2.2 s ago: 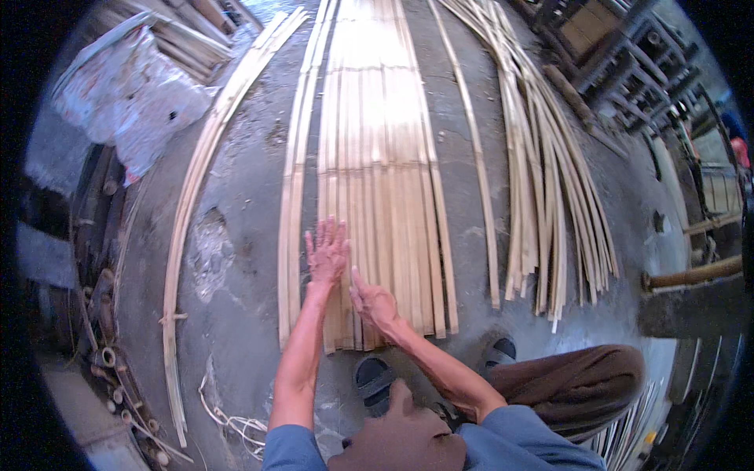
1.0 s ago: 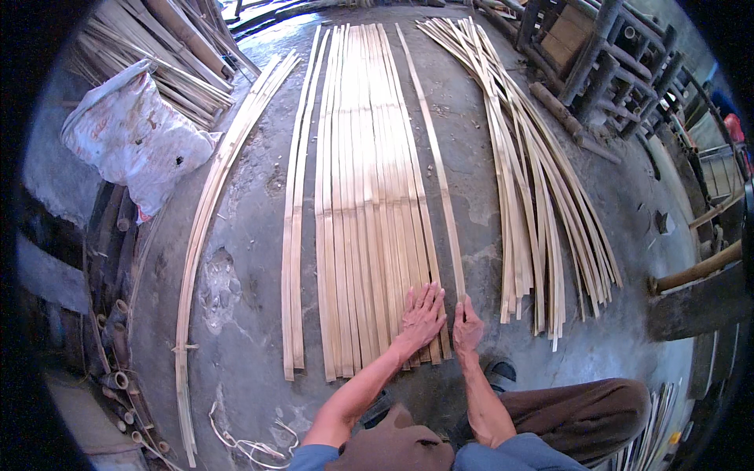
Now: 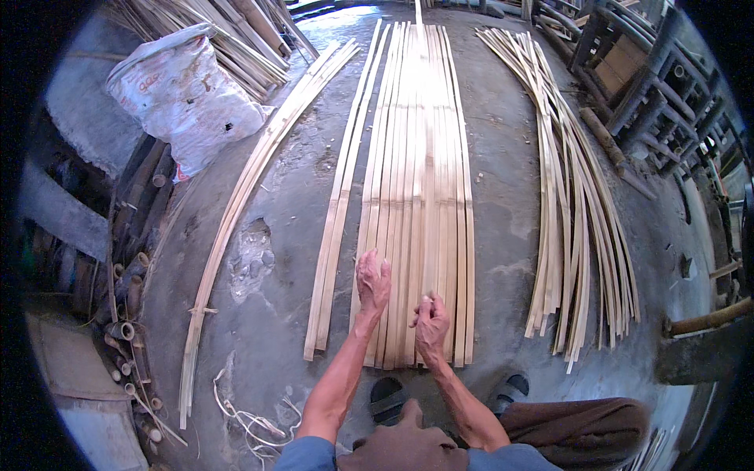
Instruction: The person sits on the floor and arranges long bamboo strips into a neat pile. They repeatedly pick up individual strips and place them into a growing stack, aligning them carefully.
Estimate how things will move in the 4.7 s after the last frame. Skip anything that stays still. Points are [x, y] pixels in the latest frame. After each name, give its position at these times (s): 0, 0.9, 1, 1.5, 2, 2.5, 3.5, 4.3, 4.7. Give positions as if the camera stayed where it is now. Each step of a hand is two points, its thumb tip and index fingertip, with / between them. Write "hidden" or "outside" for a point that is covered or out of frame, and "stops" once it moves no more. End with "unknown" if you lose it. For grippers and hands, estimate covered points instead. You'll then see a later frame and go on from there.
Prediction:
long flat bamboo strip: [429, 171] [400, 187] [401, 179] [371, 191] [366, 194] [410, 181] [413, 194] stops
long flat bamboo strip: [344, 192] [344, 192] [344, 192] [344, 192] [348, 193] [362, 189] [360, 199] [316, 199] [312, 201]
left hand: [390, 262]/[378, 249] [384, 284]/[376, 261] [384, 284]/[375, 261] [345, 277]/[330, 264] [343, 273]/[334, 264] [357, 273]/[344, 259] [356, 280]/[343, 266] [318, 274]/[302, 260] [334, 279]/[322, 271]
right hand: [429, 298]/[429, 292] [390, 309]/[399, 297] [390, 310]/[399, 297] [363, 310]/[372, 297] [355, 318]/[363, 304] [404, 311]/[413, 295] [411, 314]/[422, 301] stops

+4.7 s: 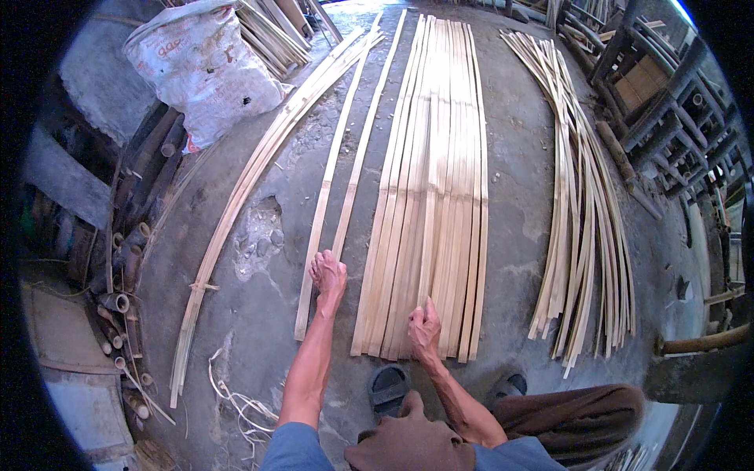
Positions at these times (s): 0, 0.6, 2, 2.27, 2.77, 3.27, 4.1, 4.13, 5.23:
long flat bamboo strip: [432, 188] [432, 188] [430, 178] [425, 180] [404, 188] [413, 185] [417, 192] [418, 190] hidden
long flat bamboo strip: [351, 187] [371, 185] [373, 187] [359, 178] [353, 182] stops
left hand: [340, 266]/[328, 256] [360, 265]/[348, 254] [361, 262]/[349, 250] [344, 251]/[333, 241] [387, 278]/[385, 254] [387, 284]/[389, 260] [393, 285]/[390, 261] [393, 284]/[390, 260] [436, 304]/[439, 280]
right hand: [419, 308]/[430, 295] [419, 309]/[426, 297] [416, 311]/[424, 298] [396, 309]/[402, 297] [386, 313]/[395, 299] [390, 316]/[402, 300] [394, 323]/[402, 310] [394, 322]/[402, 309] [449, 317]/[457, 305]

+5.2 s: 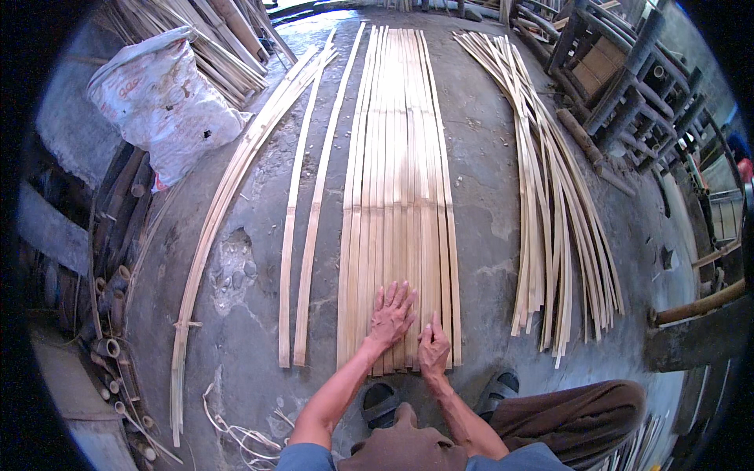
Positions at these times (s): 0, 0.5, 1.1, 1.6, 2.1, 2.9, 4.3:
long flat bamboo strip: [431, 204] [430, 204] [428, 206] [432, 206] [432, 207] [433, 206] [429, 219]
left hand: [414, 315]/[413, 291] [414, 314]/[413, 292] [413, 313]/[412, 291] [413, 314]/[412, 290] [413, 314]/[411, 292] [413, 314]/[413, 292] [427, 300]/[428, 302]
right hand: [428, 326]/[435, 313] [428, 324]/[437, 310] [420, 326]/[430, 308] [427, 322]/[439, 308] [432, 325]/[442, 313] [430, 326]/[441, 314] [439, 324]/[450, 324]

